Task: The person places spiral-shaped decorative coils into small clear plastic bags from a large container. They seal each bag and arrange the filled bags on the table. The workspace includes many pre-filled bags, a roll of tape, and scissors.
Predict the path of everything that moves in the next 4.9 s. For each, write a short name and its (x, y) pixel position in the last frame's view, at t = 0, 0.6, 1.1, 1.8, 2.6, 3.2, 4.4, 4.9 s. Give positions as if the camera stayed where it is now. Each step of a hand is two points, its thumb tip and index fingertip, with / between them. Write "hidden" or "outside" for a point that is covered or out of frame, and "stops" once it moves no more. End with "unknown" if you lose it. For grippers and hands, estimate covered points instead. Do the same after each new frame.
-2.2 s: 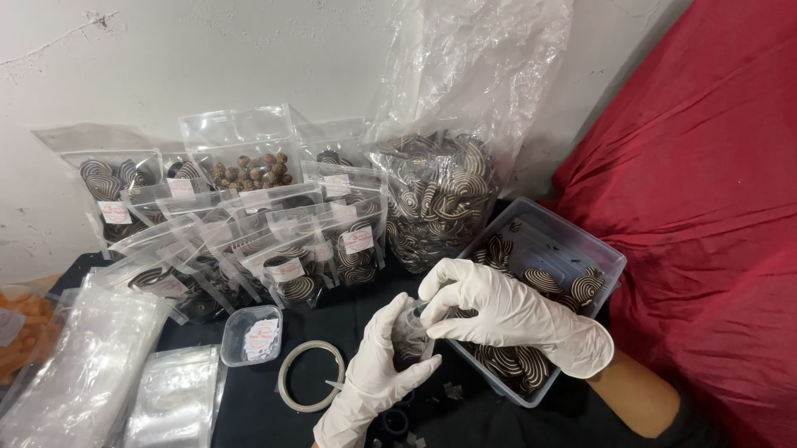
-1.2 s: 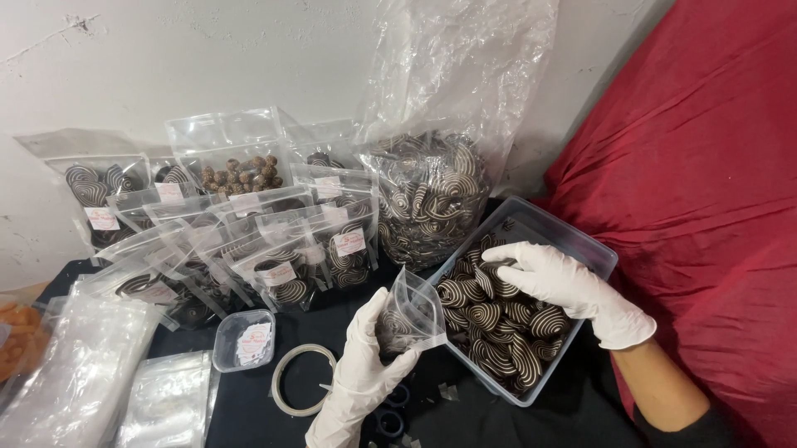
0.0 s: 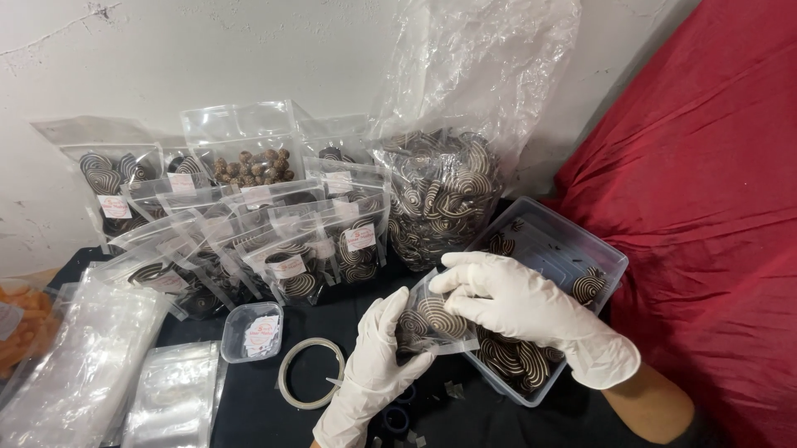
small clear zip bag: (432, 320) (428, 314) (430, 297) (429, 293) (427, 287) (426, 288) (430, 289) (412, 310)
brown and white spiral coil: (440, 316) (427, 312) (442, 290) (446, 289) (445, 282) (443, 286) (445, 292) (408, 310)
left hand: (432, 352)/(400, 293) (434, 350)/(382, 283) (390, 314)/(365, 281) (369, 300)/(378, 289) (368, 301)/(373, 302) (368, 302)/(374, 299) (371, 303)/(377, 301) (433, 344)/(384, 289)
right hand: (450, 304)/(431, 291) (466, 293)/(436, 293) (465, 277)/(452, 267) (477, 277)/(475, 275) (472, 279)/(479, 272) (473, 291)/(483, 297) (471, 291)/(464, 274) (426, 321)/(414, 291)

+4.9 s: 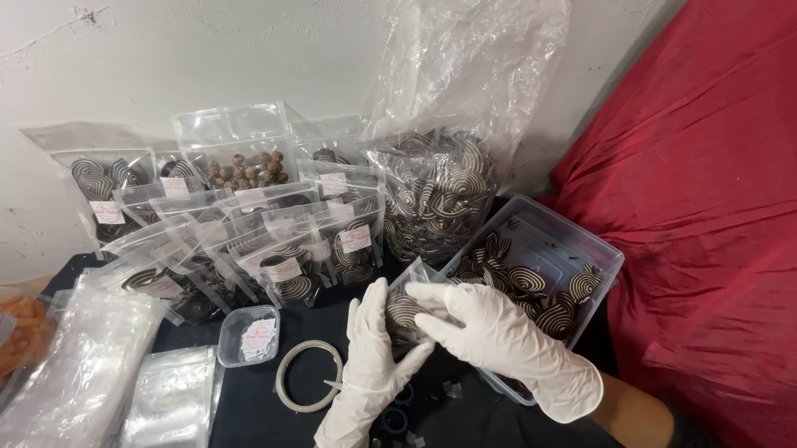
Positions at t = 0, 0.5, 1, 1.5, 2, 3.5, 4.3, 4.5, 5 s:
small clear zip bag: (408, 311) (369, 312) (361, 314) (389, 354) (400, 378) (402, 379) (393, 359) (382, 347) (383, 345)
brown and white spiral coil: hidden hidden (487, 303) (418, 283) (426, 325) (424, 357) (400, 327) (384, 313) (385, 310)
left hand: (430, 344)/(380, 290) (404, 337)/(356, 279) (398, 341)/(355, 282) (393, 366)/(402, 302) (383, 355)/(440, 344) (383, 352)/(434, 333) (375, 340)/(410, 308) (365, 323)/(397, 298) (373, 331)/(393, 297)
right hand: (422, 321)/(410, 292) (502, 321)/(479, 287) (496, 301)/(484, 292) (461, 270)/(423, 256) (431, 299)/(418, 293) (442, 314)/(422, 329) (473, 270)/(458, 255) (471, 305)/(460, 264) (489, 273)/(469, 255)

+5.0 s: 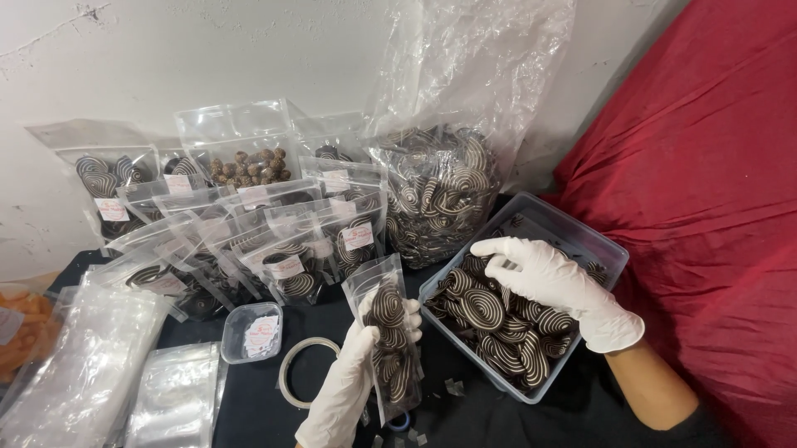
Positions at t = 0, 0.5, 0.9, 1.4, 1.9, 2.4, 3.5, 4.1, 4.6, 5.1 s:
small clear zip bag: (386, 341) (385, 345) (395, 357) (401, 376) (405, 374) (409, 376) (423, 303) (434, 310) (434, 315) (455, 314)
brown and white spiral coil: (387, 306) (389, 310) (403, 324) (420, 354) (419, 361) hidden hidden hidden hidden hidden
brown and white spiral coil: hidden (510, 285) (462, 265) (432, 269) (428, 326) (424, 340) (424, 306) (431, 320) (429, 324) (452, 324)
left hand: (376, 327)/(396, 293) (363, 328)/(405, 301) (380, 345)/(420, 304) (381, 355)/(439, 339) (393, 352)/(445, 354) (400, 358)/(451, 372) (408, 273)/(409, 252) (415, 287)/(424, 270) (419, 288)/(424, 273) (450, 305)/(453, 291)
right hand: (492, 269)/(472, 251) (511, 284)/(496, 280) (483, 260)/(461, 246) (450, 261)/(433, 231) (442, 312)/(426, 295) (439, 319)/(448, 332) (452, 285)/(431, 235) (481, 295)/(456, 269) (472, 304)/(460, 297) (482, 303)/(466, 261)

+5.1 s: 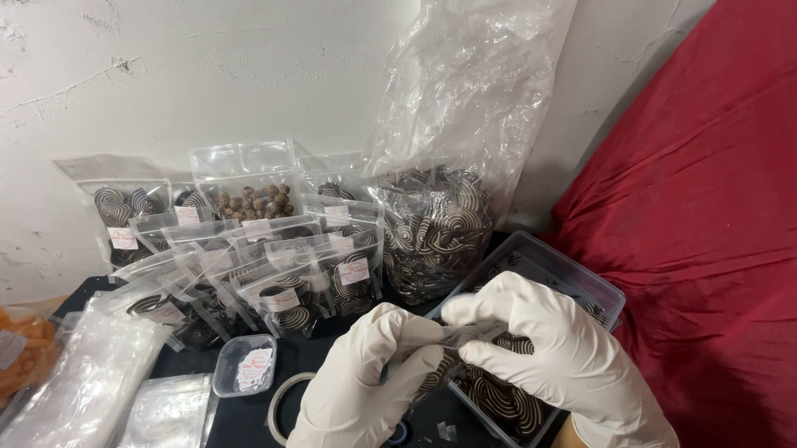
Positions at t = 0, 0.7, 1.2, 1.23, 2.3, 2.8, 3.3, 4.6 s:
left hand: (433, 349)/(436, 335) (428, 340)/(427, 314) (425, 347)/(437, 349) (426, 347)/(437, 351) (433, 352)/(428, 347) (421, 340)/(426, 343) (428, 349)/(426, 360) (417, 335)/(414, 340)
right hand: (467, 348)/(451, 305) (459, 337)/(452, 327) (454, 334)/(458, 342) (454, 335)/(458, 342) (455, 342)/(453, 338) (464, 339)/(449, 319) (463, 336)/(455, 338) (456, 323)/(430, 324)

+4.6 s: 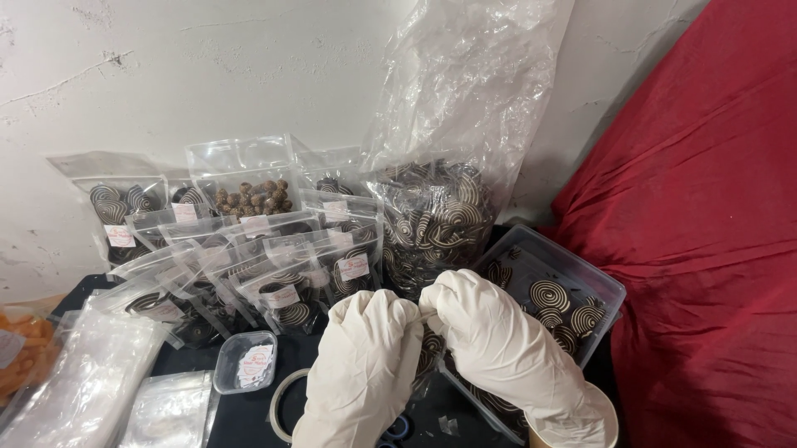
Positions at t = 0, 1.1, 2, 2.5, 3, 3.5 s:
small clear zip bag: (427, 348) (427, 349) (419, 340) (408, 318) (373, 312) (370, 321)
brown and white spiral coil: (427, 351) (426, 353) (417, 340) (393, 327) (373, 315) (370, 322)
left hand: (415, 330)/(412, 335) (421, 330)/(415, 333) (380, 337)/(391, 320) (432, 337)/(414, 285) (348, 314)/(348, 298) (343, 316)/(343, 286)
right hand: (455, 318)/(428, 319) (433, 320)/(428, 316) (439, 306)/(436, 310) (417, 307)/(419, 287) (417, 292)/(403, 283) (402, 303)/(391, 296)

